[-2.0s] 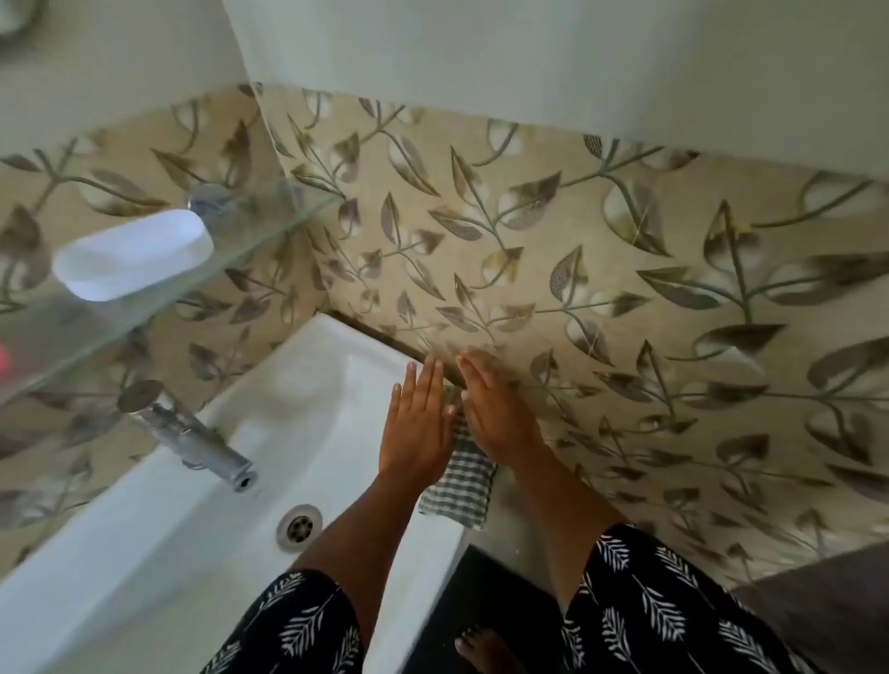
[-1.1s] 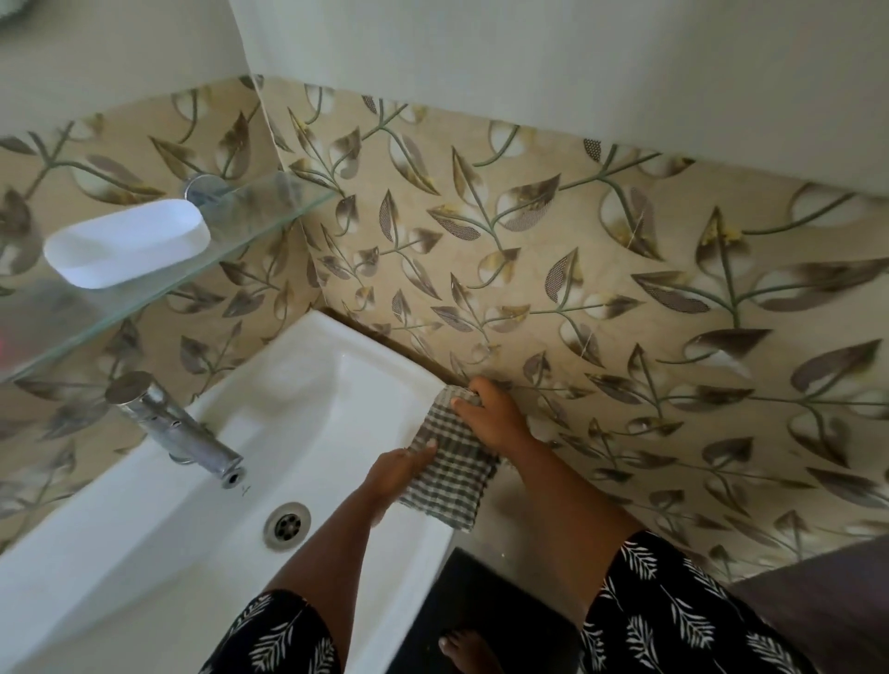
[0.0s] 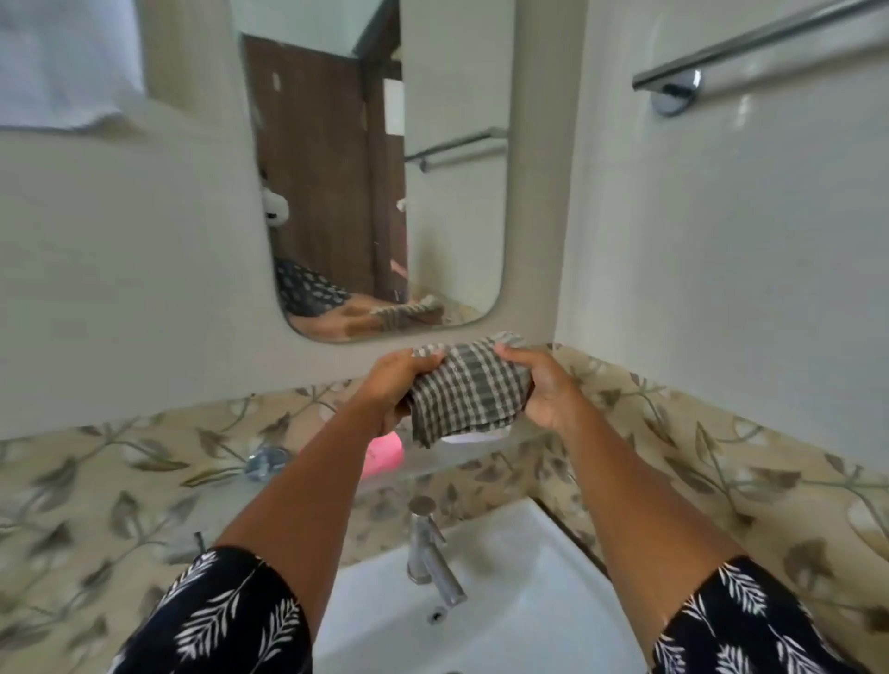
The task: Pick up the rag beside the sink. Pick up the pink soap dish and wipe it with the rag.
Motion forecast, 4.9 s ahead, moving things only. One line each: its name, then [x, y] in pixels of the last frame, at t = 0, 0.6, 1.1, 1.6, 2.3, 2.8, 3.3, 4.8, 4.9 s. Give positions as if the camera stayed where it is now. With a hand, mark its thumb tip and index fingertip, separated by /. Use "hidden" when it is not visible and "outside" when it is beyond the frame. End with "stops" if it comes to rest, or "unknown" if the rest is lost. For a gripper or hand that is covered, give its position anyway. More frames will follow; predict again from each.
checkered rag: [469, 389] [373, 384] [400, 396] [416, 362] [408, 381] [371, 394] [378, 408] [346, 433] [338, 434]
pink soap dish: [382, 453] [382, 453] [382, 453] [382, 453] [382, 453] [382, 453] [382, 453] [346, 467] [345, 468]
left hand: [444, 357]/[446, 361] [350, 346]/[358, 349] [378, 352]/[386, 362] [359, 376]/[360, 377] [357, 484]/[337, 439] [369, 378]/[368, 378] [359, 372]/[353, 376] [352, 479]/[328, 441] [353, 478]/[328, 446]
right hand: [489, 355]/[481, 357] [384, 355]/[379, 361] [395, 373]/[400, 380] [412, 318]/[379, 327] [389, 373]/[390, 359] [375, 374]/[364, 372] [366, 393]/[357, 401] [358, 448]/[336, 448] [354, 446]/[335, 449]

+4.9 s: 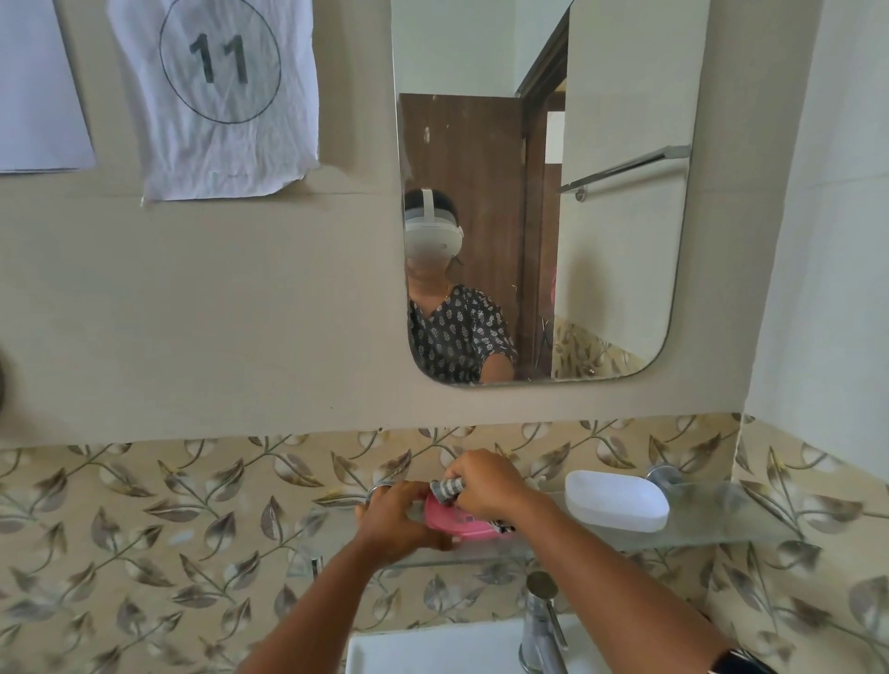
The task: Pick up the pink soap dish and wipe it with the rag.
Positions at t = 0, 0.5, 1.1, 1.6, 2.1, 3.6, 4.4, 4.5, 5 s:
checkered rag: [449, 489] [457, 478] [450, 498] [453, 507] [462, 493] [484, 518] [468, 526] [583, 543] [549, 557]
pink soap dish: [458, 518] [464, 510] [461, 520] [460, 522] [469, 516] [468, 502] [472, 498] [472, 501] [475, 494]
left hand: [461, 538]/[442, 493] [460, 538]/[439, 472] [461, 536]/[441, 468] [464, 539]/[442, 472] stops
right hand: [467, 500]/[448, 499] [480, 489]/[445, 483] [465, 504]/[438, 492] [470, 510]/[434, 504] [476, 492]/[456, 499] [500, 515]/[490, 511] [487, 520]/[471, 515] [508, 518]/[490, 515] [466, 526]/[449, 520]

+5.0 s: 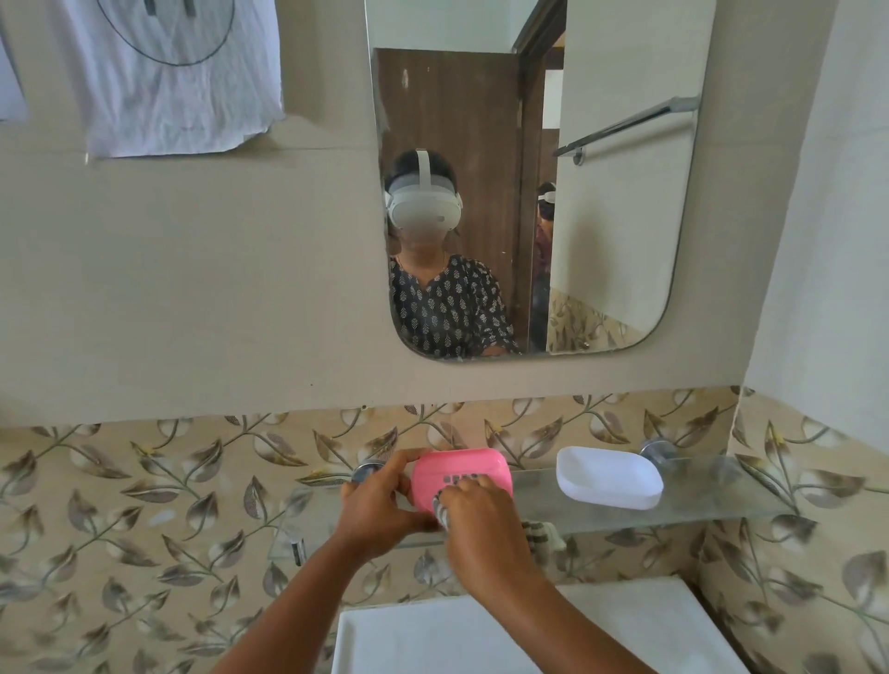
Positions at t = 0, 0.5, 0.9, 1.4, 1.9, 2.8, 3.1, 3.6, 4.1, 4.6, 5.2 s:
checkered rag: [539, 536] [427, 494] [435, 483] [419, 484] [452, 465] [490, 530] [486, 533] [463, 500] [560, 438] [465, 477] [427, 492]
pink soap dish: [461, 474] [468, 472] [461, 465] [471, 465] [435, 481] [441, 482] [442, 481] [431, 479] [464, 479] [442, 479] [474, 468]
left hand: [451, 527]/[434, 453] [430, 509]/[431, 450] [452, 525]/[436, 450] [447, 519]/[433, 448] [451, 518]/[433, 447] [451, 517]/[430, 445] [452, 517]/[432, 445] [450, 514]/[432, 448] [451, 521]/[428, 437] [458, 517]/[431, 439] [442, 511]/[437, 441]
right hand: [453, 505]/[435, 500] [434, 506]/[411, 487] [430, 490]/[431, 456] [429, 482]/[415, 471] [450, 468]/[452, 445] [463, 467]/[476, 462] [457, 477]/[478, 462] [464, 451]/[467, 448] [549, 434]/[561, 412] [478, 491]/[469, 468] [439, 506]/[416, 484]

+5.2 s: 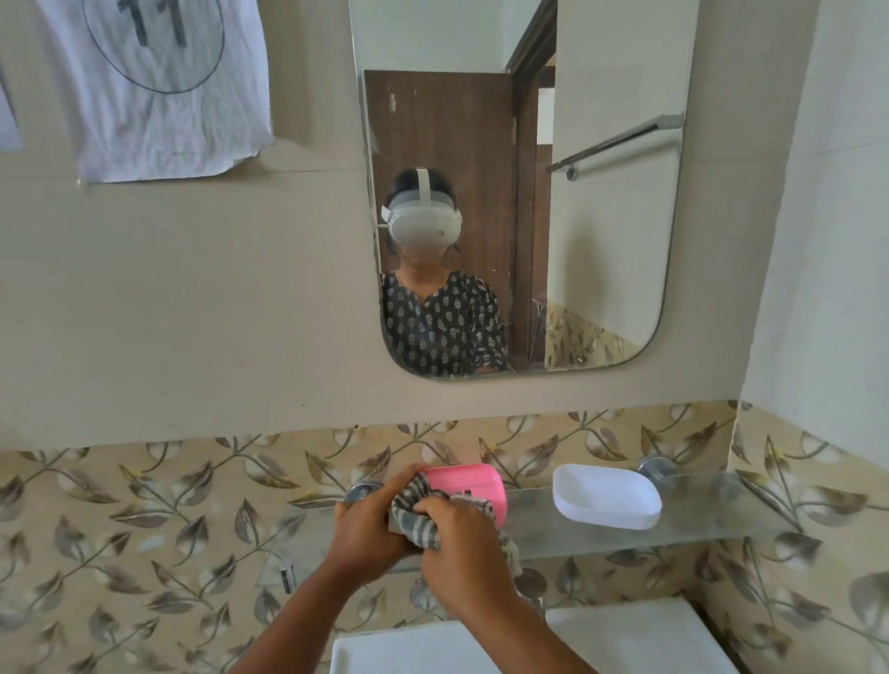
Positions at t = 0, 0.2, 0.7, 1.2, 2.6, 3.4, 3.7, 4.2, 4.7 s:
checkered rag: [420, 514] [423, 512] [458, 512] [418, 517] [461, 512] [479, 500] [463, 492] stops
pink soap dish: [467, 489] [468, 489] [441, 491] [469, 488] [455, 488] [437, 499] [429, 502] stops
left hand: [434, 534]/[429, 461] [441, 539]/[427, 458] [448, 544]/[418, 454] [434, 537]/[424, 456] [450, 550]/[419, 458] [448, 544]/[418, 453] stops
right hand: [431, 529]/[408, 507] [449, 533]/[425, 506] [484, 535]/[460, 501] [436, 540]/[415, 506] [471, 540]/[449, 518] [473, 603]/[482, 543] [446, 519]/[470, 463] [451, 514]/[464, 491] [447, 547]/[468, 503]

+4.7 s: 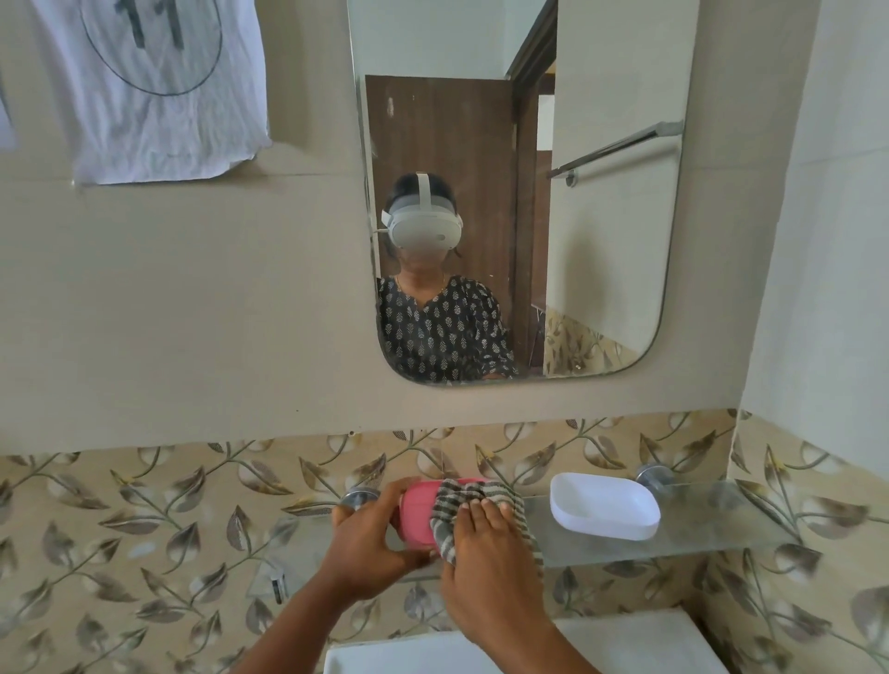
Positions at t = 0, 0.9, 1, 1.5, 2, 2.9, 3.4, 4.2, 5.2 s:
checkered rag: [461, 503] [454, 493] [456, 492] [454, 490] [441, 502] [442, 511] [469, 513] [429, 502] [448, 491]
pink soap dish: [422, 511] [489, 496] [491, 496] [418, 511] hidden hidden [441, 503] [485, 495] [418, 511]
right hand: [442, 557]/[464, 512] [423, 538]/[417, 477] [423, 540]/[417, 478] [437, 527]/[449, 468] [431, 545]/[408, 493] [426, 550]/[409, 505] [470, 541]/[466, 538] [419, 532]/[418, 474] [440, 520]/[454, 466]

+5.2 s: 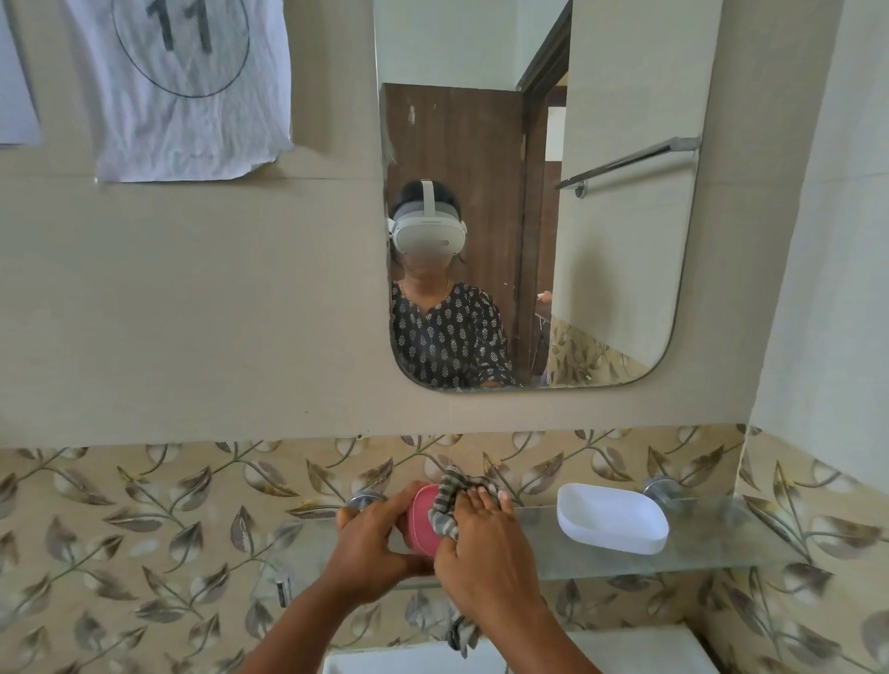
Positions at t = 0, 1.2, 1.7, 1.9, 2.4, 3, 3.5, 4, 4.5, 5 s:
checkered rag: [456, 497] [470, 594] [449, 607] [449, 585] [550, 597] [541, 605] [542, 604] [532, 591] [529, 588] [522, 585]
pink soap dish: [425, 517] [429, 517] [459, 500] [461, 495] [461, 517] [462, 519] [460, 507] [465, 496] [463, 493] [452, 487]
left hand: [451, 561]/[431, 476] [447, 556]/[427, 477] [441, 554]/[435, 484] [445, 562]/[434, 479] [444, 559]/[428, 470] [448, 571]/[428, 476] [433, 525]/[427, 488] [417, 514]/[425, 501] [420, 512]/[423, 496] [412, 515]/[422, 517]
right hand: [448, 527]/[462, 473] [456, 531]/[466, 532] [436, 537]/[447, 559] [452, 519]/[460, 540] [502, 496]/[514, 515] [509, 533]/[489, 487] [483, 520]/[486, 496] [509, 465]/[517, 523] [515, 464]/[522, 519] [497, 474]/[514, 517]

